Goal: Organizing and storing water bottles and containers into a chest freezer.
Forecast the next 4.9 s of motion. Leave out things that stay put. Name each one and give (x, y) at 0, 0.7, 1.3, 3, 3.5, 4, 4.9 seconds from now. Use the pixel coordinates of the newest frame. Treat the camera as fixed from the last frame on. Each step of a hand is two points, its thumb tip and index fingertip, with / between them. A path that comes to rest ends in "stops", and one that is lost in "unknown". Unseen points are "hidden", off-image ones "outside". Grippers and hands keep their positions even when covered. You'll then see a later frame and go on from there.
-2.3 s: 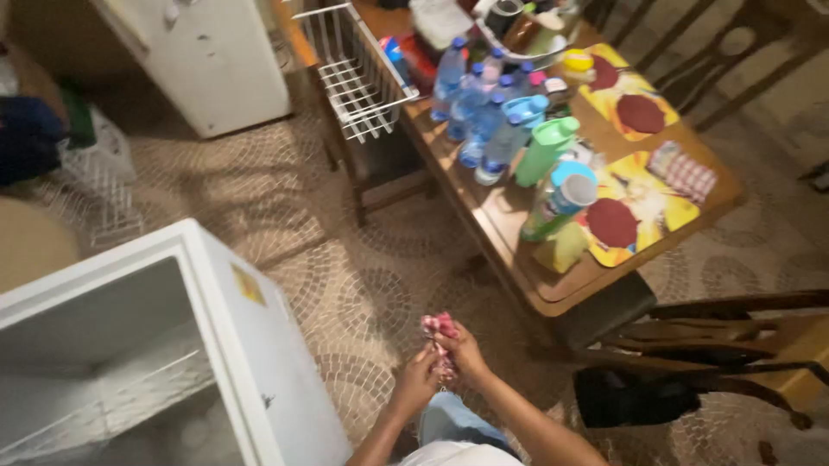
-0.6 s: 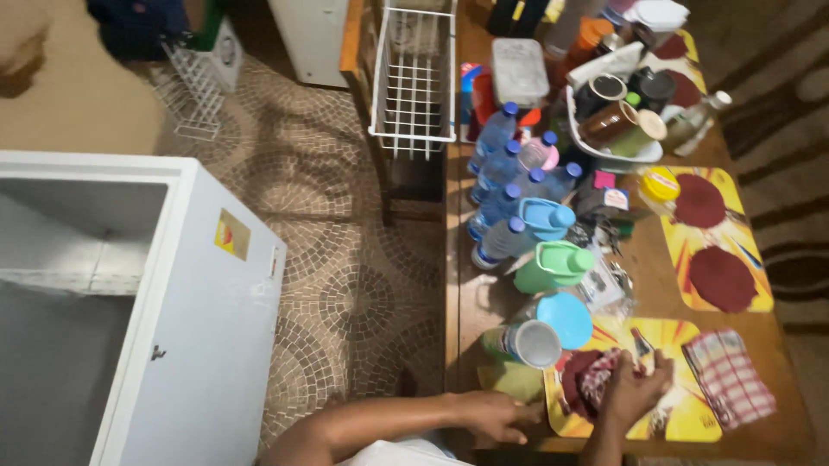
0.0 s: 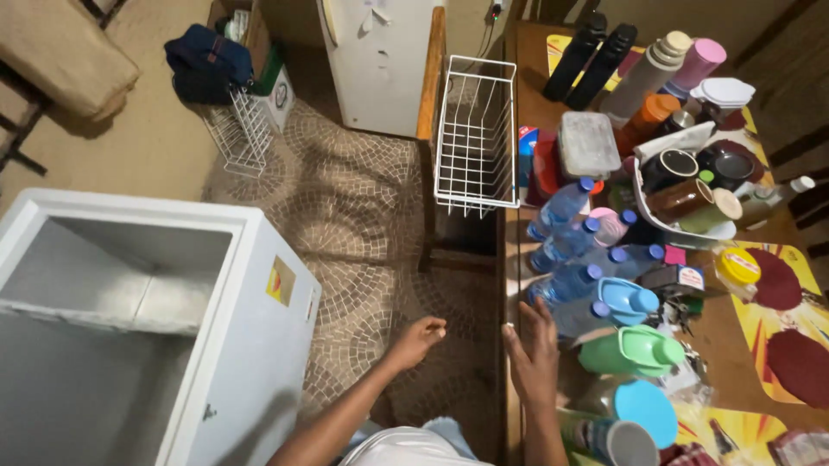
white wire freezer basket: (477, 136) (477, 136) (459, 151) (452, 199) (308, 298) (74, 376) outside
left hand: (443, 330)/(444, 322) (470, 239)/(465, 243) (449, 228)/(454, 236) (414, 292)/(423, 299) (241, 366)/(242, 353) outside outside
right hand: (507, 328)/(523, 306) (510, 135)/(522, 123) (478, 84)/(482, 68) unknown

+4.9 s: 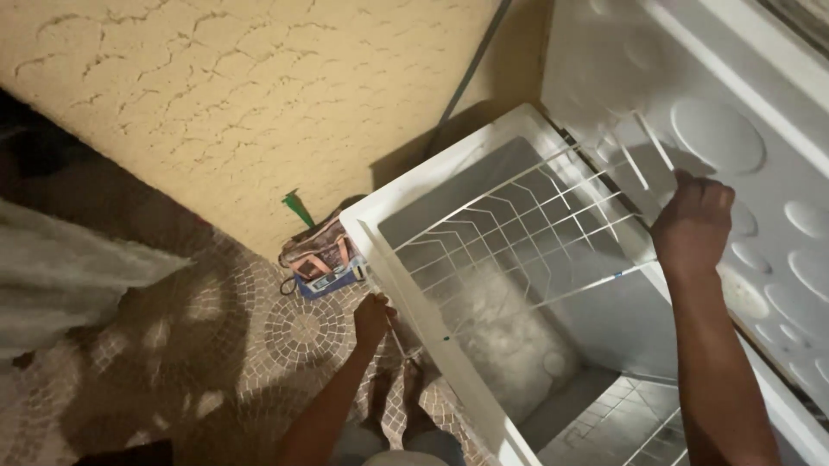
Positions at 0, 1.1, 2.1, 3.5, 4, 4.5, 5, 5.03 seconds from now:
white wire freezer basket: (512, 239) (490, 233) (471, 241) (468, 233) (478, 226) (469, 235) (473, 235) (476, 236)
left hand: (379, 300)/(381, 302) (375, 294)/(382, 302) (373, 299)/(378, 301) (379, 283)/(377, 283) (377, 266)/(369, 268) (367, 271)/(355, 259) (367, 259)/(358, 254) (368, 257)/(360, 255)
right hand: (684, 200)/(678, 179) (628, 167)/(629, 135) (612, 155)/(609, 131) (520, 237)/(527, 230) (526, 238)/(535, 230) (514, 250)/(523, 243) stops

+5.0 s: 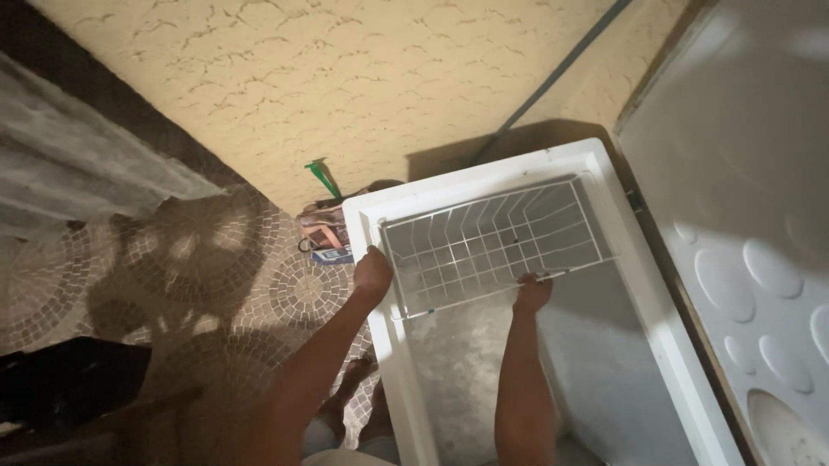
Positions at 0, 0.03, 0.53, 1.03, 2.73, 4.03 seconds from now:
left hand: (379, 258)/(370, 252) (380, 257)/(372, 253) (383, 255)/(377, 258) (379, 267)/(373, 265) (484, 396)/(476, 382) outside
right hand: (532, 271)/(539, 267) (532, 272)/(540, 268) (531, 274)/(542, 271) (529, 271)/(536, 268) outside outside

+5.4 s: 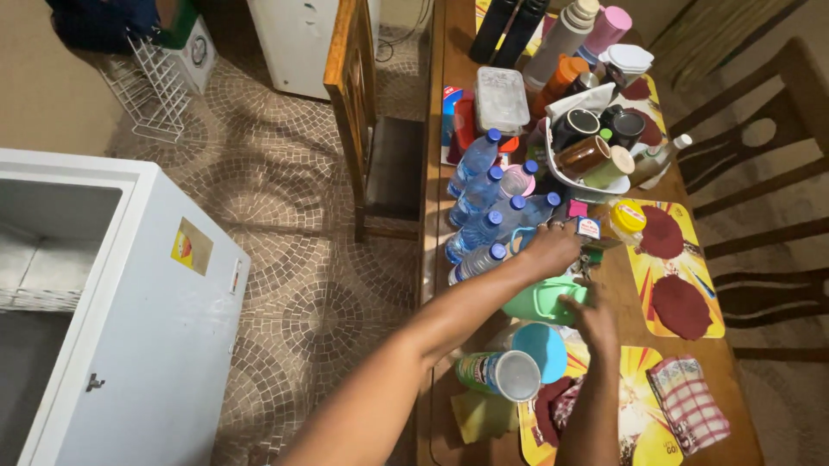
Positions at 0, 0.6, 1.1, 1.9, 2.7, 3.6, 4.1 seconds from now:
light blue reusable bottle: (525, 243) (503, 229) (29, 308) outside outside outside outside
green reusable bottle: (544, 300) (569, 305) (197, 458) outside outside outside outside
left hand: (567, 251)/(568, 243) (578, 253)/(585, 225) (18, 348)/outside outside outside outside outside
right hand: (564, 298)/(576, 283) (602, 319)/(596, 301) unknown

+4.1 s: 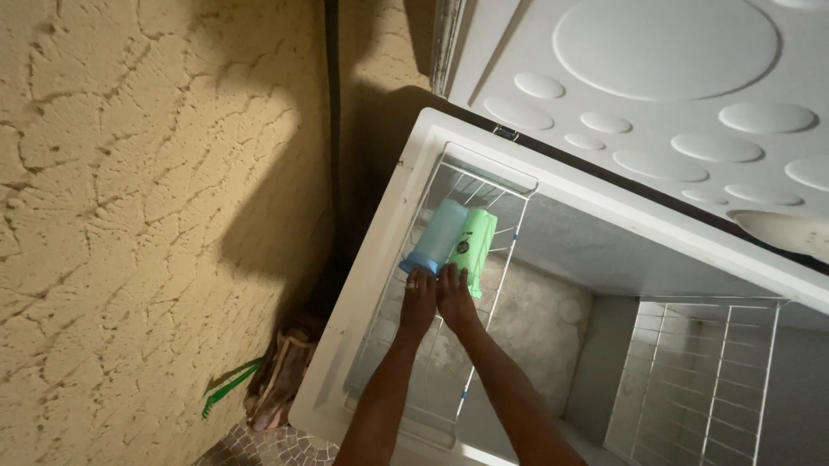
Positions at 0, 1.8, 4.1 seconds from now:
light blue reusable bottle: (437, 237) hidden (428, 212)
green reusable bottle: (471, 250) hidden (463, 231)
left hand: (431, 289)/(430, 273) (538, 414)/(533, 402) outside
right hand: (438, 292)/(438, 271) outside outside

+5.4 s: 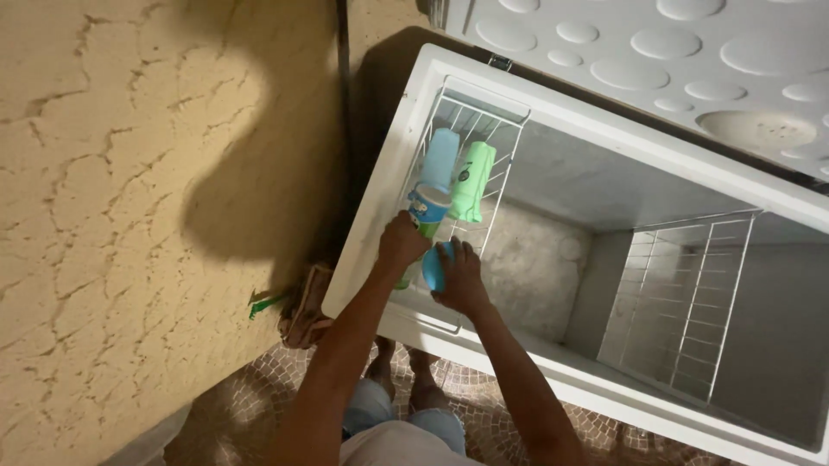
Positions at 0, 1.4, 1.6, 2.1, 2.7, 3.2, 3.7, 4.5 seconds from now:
tall green and blue can: (421, 227) (419, 217) (422, 219) (421, 223) (423, 227) (422, 233) (449, 272) hidden
round container with blue lid: (439, 267) (439, 263) (442, 264) (445, 265) (446, 268) (453, 273) (476, 305) hidden
left hand: (428, 239)/(410, 220) (425, 235)/(397, 212) (426, 240)/(400, 215) (419, 236)/(400, 214) (418, 235)/(405, 215) (419, 245)/(409, 228) (478, 311)/(472, 281) outside
right hand: (435, 293)/(442, 243) (429, 292)/(440, 242) (427, 284)/(443, 242) (435, 283)/(456, 248) (442, 289)/(451, 245) (442, 308)/(465, 270) (518, 410)/(544, 387) outside

